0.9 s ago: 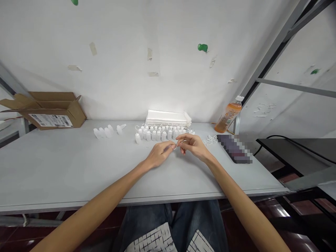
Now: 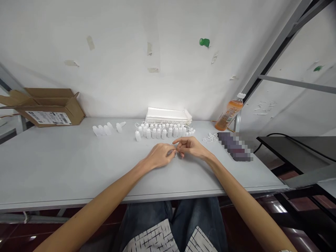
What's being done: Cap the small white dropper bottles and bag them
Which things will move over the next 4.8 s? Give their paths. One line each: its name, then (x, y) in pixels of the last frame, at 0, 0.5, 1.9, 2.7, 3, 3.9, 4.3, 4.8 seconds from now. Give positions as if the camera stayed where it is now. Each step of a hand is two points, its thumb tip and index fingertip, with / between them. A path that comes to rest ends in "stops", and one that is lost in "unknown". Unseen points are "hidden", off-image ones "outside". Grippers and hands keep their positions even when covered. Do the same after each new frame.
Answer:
small white dropper bottle: (173, 148) (173, 146) hidden hidden hidden (141, 137) stops
small white dropper bottle: (119, 128) (119, 128) (119, 128) (119, 128) (119, 128) (119, 131) (119, 132) (129, 148)
left hand: (174, 151)/(177, 156) (174, 150)/(176, 150) (147, 142)/(142, 147) (146, 139)/(140, 146) (146, 139)/(140, 145) (122, 127)/(122, 120) (119, 129)/(121, 124) (136, 148)/(132, 147)
right hand: (177, 150)/(174, 145) (177, 150)/(172, 142) (186, 139)/(189, 145) (186, 140)/(190, 145) (186, 140)/(189, 145) (187, 139)/(191, 145) (203, 127)/(201, 131) (208, 137)/(207, 136)

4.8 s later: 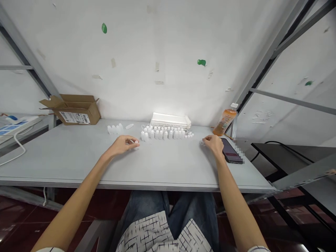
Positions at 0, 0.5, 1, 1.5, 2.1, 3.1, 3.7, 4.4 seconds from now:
small white dropper bottle: (136, 144) (158, 146) (175, 142) (178, 143) (177, 144) (176, 144) (177, 146) (177, 147)
small white dropper tip: hidden (197, 136) (189, 135) (182, 141) (181, 143) (179, 143) (179, 146) (180, 147)
left hand: (142, 144)/(138, 144) (162, 148)/(161, 149) (182, 143)/(179, 146) (182, 146)/(182, 146) (181, 146)/(182, 149) (179, 142)/(181, 149) (178, 147)/(181, 147) (181, 146)/(183, 150)
right hand: (205, 140)/(204, 140) (196, 134)/(199, 139) (189, 135)/(192, 139) (183, 140)/(183, 143) (181, 142)/(182, 144) (179, 145)/(178, 145) (179, 147)/(180, 147) (180, 150)/(181, 148)

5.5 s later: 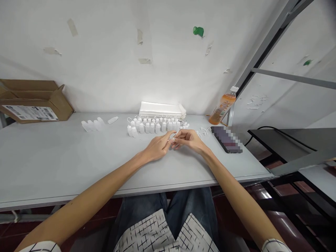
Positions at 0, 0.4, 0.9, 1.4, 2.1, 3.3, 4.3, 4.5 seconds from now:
small white bottle cap: hidden hidden hidden hidden hidden (182, 127) (175, 135) (172, 138)
left hand: (173, 140)/(176, 133) (173, 138)/(176, 132) (174, 139)/(175, 139) (172, 137)/(174, 139) (175, 140)/(175, 143) (176, 141)/(170, 145) (170, 142)/(165, 147) (169, 141)/(164, 146)
right hand: (175, 142)/(175, 141) (175, 139)/(176, 139) (175, 145)/(175, 144) (173, 147)/(174, 146) (176, 145)/(176, 146) (183, 128)/(180, 126) (176, 135)/(175, 135) (172, 140)/(170, 138)

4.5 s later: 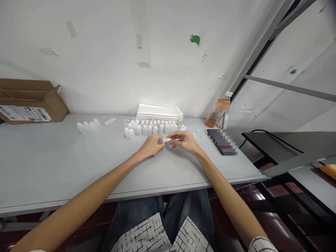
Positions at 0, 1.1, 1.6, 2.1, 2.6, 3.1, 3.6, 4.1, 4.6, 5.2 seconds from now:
small white dropper bottle: (163, 141) (165, 143) (166, 144) (165, 144) (166, 143) (166, 144) (166, 144) (166, 143) (159, 130) (160, 132)
small white bottle cap: (169, 140) (168, 142) (168, 142) (167, 143) (167, 141) (168, 142) (168, 142) (168, 141) (161, 126) (161, 127)
left hand: (166, 143)/(161, 148) (167, 144)/(161, 147) (165, 145)/(161, 148) (164, 146)/(161, 149) (165, 147)/(162, 150) (166, 146)/(162, 148) (168, 145)/(164, 150) (163, 144)/(163, 147) (165, 134)/(162, 136) (168, 137)/(165, 139)
right hand: (169, 142)/(167, 140) (169, 143)/(168, 142) (167, 139)/(172, 147) (167, 142)/(170, 146) (167, 139)/(176, 148) (167, 140)/(174, 148) (168, 141)/(172, 147) (168, 138)/(178, 147) (168, 138)/(168, 139) (167, 139)/(167, 140)

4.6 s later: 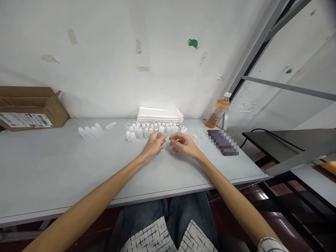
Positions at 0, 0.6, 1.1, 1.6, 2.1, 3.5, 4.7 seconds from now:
small white dropper bottle: (161, 133) (162, 135) (164, 135) (163, 136) (166, 138) (166, 142) (160, 131)
small white bottle cap: (162, 129) (163, 130) (166, 132) (167, 134) (171, 138) (170, 140) (164, 130)
left hand: (167, 137)/(164, 139) (170, 140)/(167, 141) (172, 134)/(169, 139) (168, 135)/(169, 136) (169, 138)/(170, 139) (168, 143)/(169, 143) (165, 129)/(163, 133)
right hand: (170, 141)/(170, 141) (169, 142)/(169, 142) (173, 138)/(175, 138) (175, 135)/(175, 135) (175, 136)/(174, 134) (171, 143)/(171, 141) (168, 129)/(168, 131)

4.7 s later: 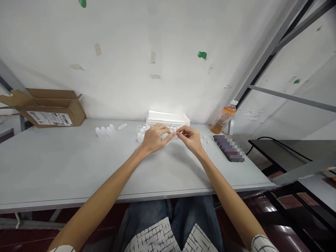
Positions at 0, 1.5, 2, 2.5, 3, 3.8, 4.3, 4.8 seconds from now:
small white dropper bottle: (170, 134) (150, 138) stops
small white dropper bottle: (112, 129) hidden (138, 113) hidden hidden hidden hidden (172, 149)
small white bottle cap: (174, 133) (150, 133) stops
small white dropper tip: hidden hidden hidden hidden hidden hidden (204, 137) (191, 140)
left hand: (175, 132)/(172, 136) (114, 123)/(115, 126) (138, 103)/(142, 105) (172, 147)/(178, 148) (172, 145)/(176, 147) (173, 149)/(178, 150) (174, 150)/(178, 151) (178, 150)/(180, 149)
right hand: (177, 133)/(177, 135) (203, 129)/(201, 129) (205, 136)/(203, 137) (201, 140)/(201, 142) (200, 140)/(200, 140) (205, 137)/(200, 137) (204, 138)/(202, 137) (192, 143)/(191, 141)

